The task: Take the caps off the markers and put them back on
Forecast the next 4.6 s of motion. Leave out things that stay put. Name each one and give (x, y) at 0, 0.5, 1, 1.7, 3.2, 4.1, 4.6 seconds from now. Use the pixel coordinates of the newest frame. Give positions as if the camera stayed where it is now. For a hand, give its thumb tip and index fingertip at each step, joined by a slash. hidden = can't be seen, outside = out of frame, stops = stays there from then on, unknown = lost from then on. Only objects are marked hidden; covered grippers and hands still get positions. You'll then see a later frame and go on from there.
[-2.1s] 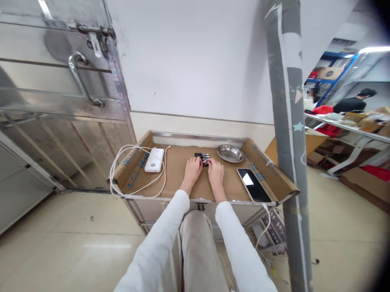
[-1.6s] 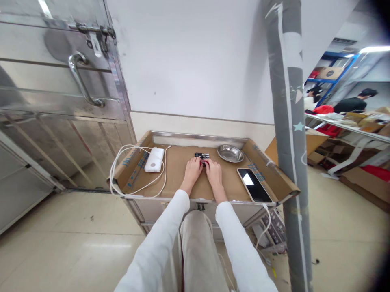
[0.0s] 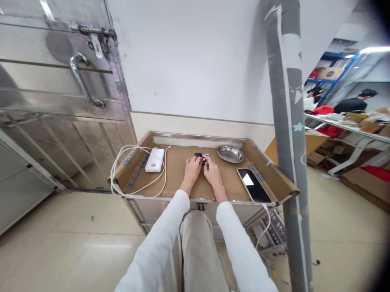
red marker: (200, 161) (189, 160) (184, 160) stops
left hand: (201, 162)/(202, 161) (189, 161)/(189, 161) (188, 162)/(189, 161) (200, 166)/(202, 165) stops
right hand: (209, 164)/(205, 158) (207, 166)/(202, 159) (208, 166)/(203, 163) (208, 167)/(204, 166) (209, 167)/(208, 166) (208, 165)/(205, 165) (208, 164)/(205, 164)

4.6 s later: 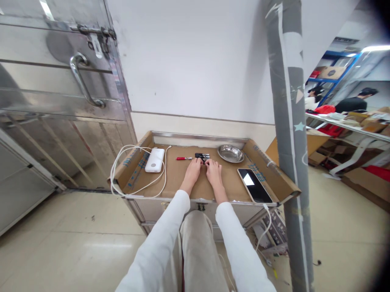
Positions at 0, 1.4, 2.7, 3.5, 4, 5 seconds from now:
black marker: (204, 161) (206, 164) (205, 162) (200, 159) (188, 161) (185, 161)
left hand: (201, 164)/(202, 165) (205, 168)/(204, 166) (202, 164)/(203, 163) (199, 162)/(200, 159) (188, 163)/(189, 161) (191, 164)/(192, 160)
right hand: (208, 164)/(206, 164) (210, 163)/(206, 162) (214, 163)/(211, 162) (205, 166)/(204, 153) (208, 167)/(206, 162) (209, 167)/(206, 163)

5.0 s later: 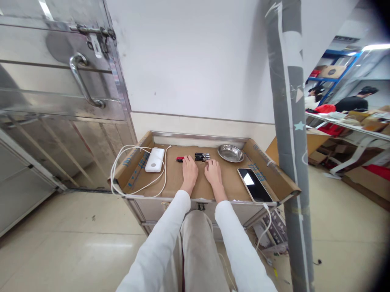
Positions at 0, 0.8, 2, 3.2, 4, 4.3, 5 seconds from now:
left hand: (191, 164)/(192, 160) (202, 166)/(204, 165) stops

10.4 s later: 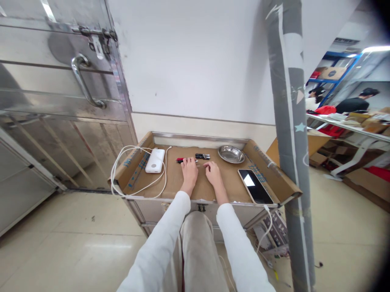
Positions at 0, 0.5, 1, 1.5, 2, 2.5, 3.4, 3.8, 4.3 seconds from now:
left hand: (193, 165)/(195, 161) (191, 164)/(192, 162) (199, 165)/(200, 162) (201, 166)/(203, 165) (204, 167)/(205, 167) (203, 166)/(202, 165) stops

